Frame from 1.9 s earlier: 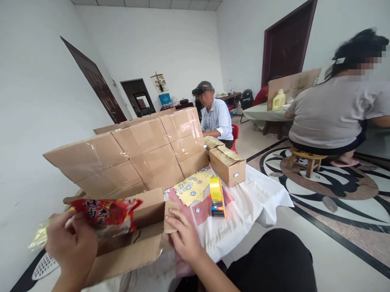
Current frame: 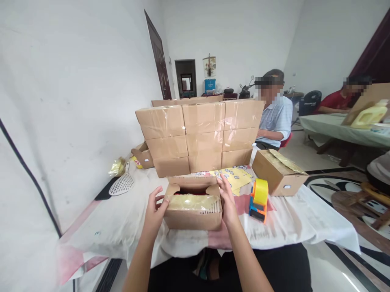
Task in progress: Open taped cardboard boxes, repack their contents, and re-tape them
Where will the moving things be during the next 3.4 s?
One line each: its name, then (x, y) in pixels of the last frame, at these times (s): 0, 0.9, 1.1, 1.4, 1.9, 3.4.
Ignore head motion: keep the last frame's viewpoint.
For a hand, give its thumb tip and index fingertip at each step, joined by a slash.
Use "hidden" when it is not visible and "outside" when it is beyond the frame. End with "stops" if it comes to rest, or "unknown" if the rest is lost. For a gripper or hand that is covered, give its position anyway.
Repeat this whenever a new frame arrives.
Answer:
orange and blue tape dispenser with yellow roll: (259, 200) (259, 199) (258, 200) (258, 201) (257, 201) (260, 208)
left hand: (166, 197)/(161, 188) (197, 215)/(200, 198) (198, 215)/(202, 198) (199, 215)/(200, 199) (200, 213)/(200, 196) (257, 220)/(258, 226)
right hand: (219, 189)/(220, 176) (265, 198)/(271, 193) (270, 192)/(276, 189) (257, 191)/(255, 191) (260, 194)/(256, 194) (274, 201)/(263, 211)

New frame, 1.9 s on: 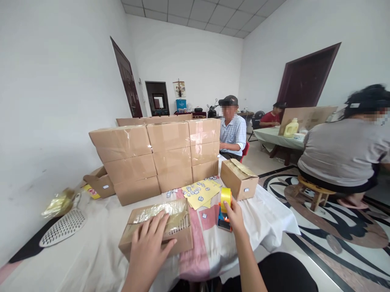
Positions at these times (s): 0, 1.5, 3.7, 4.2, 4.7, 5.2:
orange and blue tape dispenser with yellow roll: (225, 208) (227, 215) (214, 227) (240, 213) (228, 207) (217, 208)
left hand: (168, 236)/(168, 216) (222, 227)/(224, 233) unknown
right hand: (224, 201)/(223, 202) (235, 205)/(229, 217) (232, 213)/(219, 219) (248, 205)/(239, 202) (233, 199)/(237, 195) (152, 226)/(149, 222)

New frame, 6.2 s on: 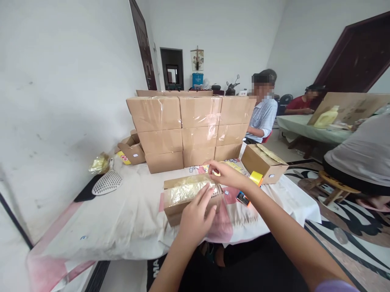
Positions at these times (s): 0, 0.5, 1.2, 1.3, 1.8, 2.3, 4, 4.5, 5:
small cardboard box with yellowish tape: (190, 199) (189, 200) (186, 201) (186, 201) (186, 201) (186, 202) (178, 199) (222, 199) (300, 197)
strip of clear tape: (209, 180) (210, 186) (211, 185) (211, 185) (209, 185) (209, 189) hidden hidden hidden
left hand: (210, 206)/(214, 190) (217, 215)/(221, 209) (217, 216)/(222, 214) stops
right hand: (210, 175)/(203, 167) (209, 178)/(204, 170) (211, 179)/(205, 173) (211, 179)/(205, 173) (210, 181)/(204, 175) (203, 186)/(202, 177) (207, 244)/(210, 192) (257, 229)/(259, 200) (300, 217)/(334, 210)

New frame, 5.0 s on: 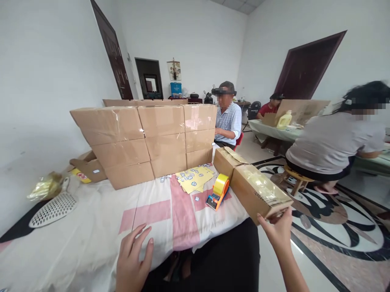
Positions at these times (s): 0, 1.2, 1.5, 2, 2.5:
small cardboard box with yellowish tape: (260, 193) (239, 171) (229, 161) (228, 159) hidden
small taped cardboard box with white sticker: (227, 161) (222, 152) (218, 141) stops
left hand: (148, 240)/(150, 230) (149, 241)/(150, 234) (150, 216)/(153, 213) (208, 156)/(206, 152) (218, 153)/(215, 152)
right hand: (258, 213)/(283, 202) (234, 184)/(261, 180) (226, 172)/(249, 168) (224, 173)/(244, 167) unknown

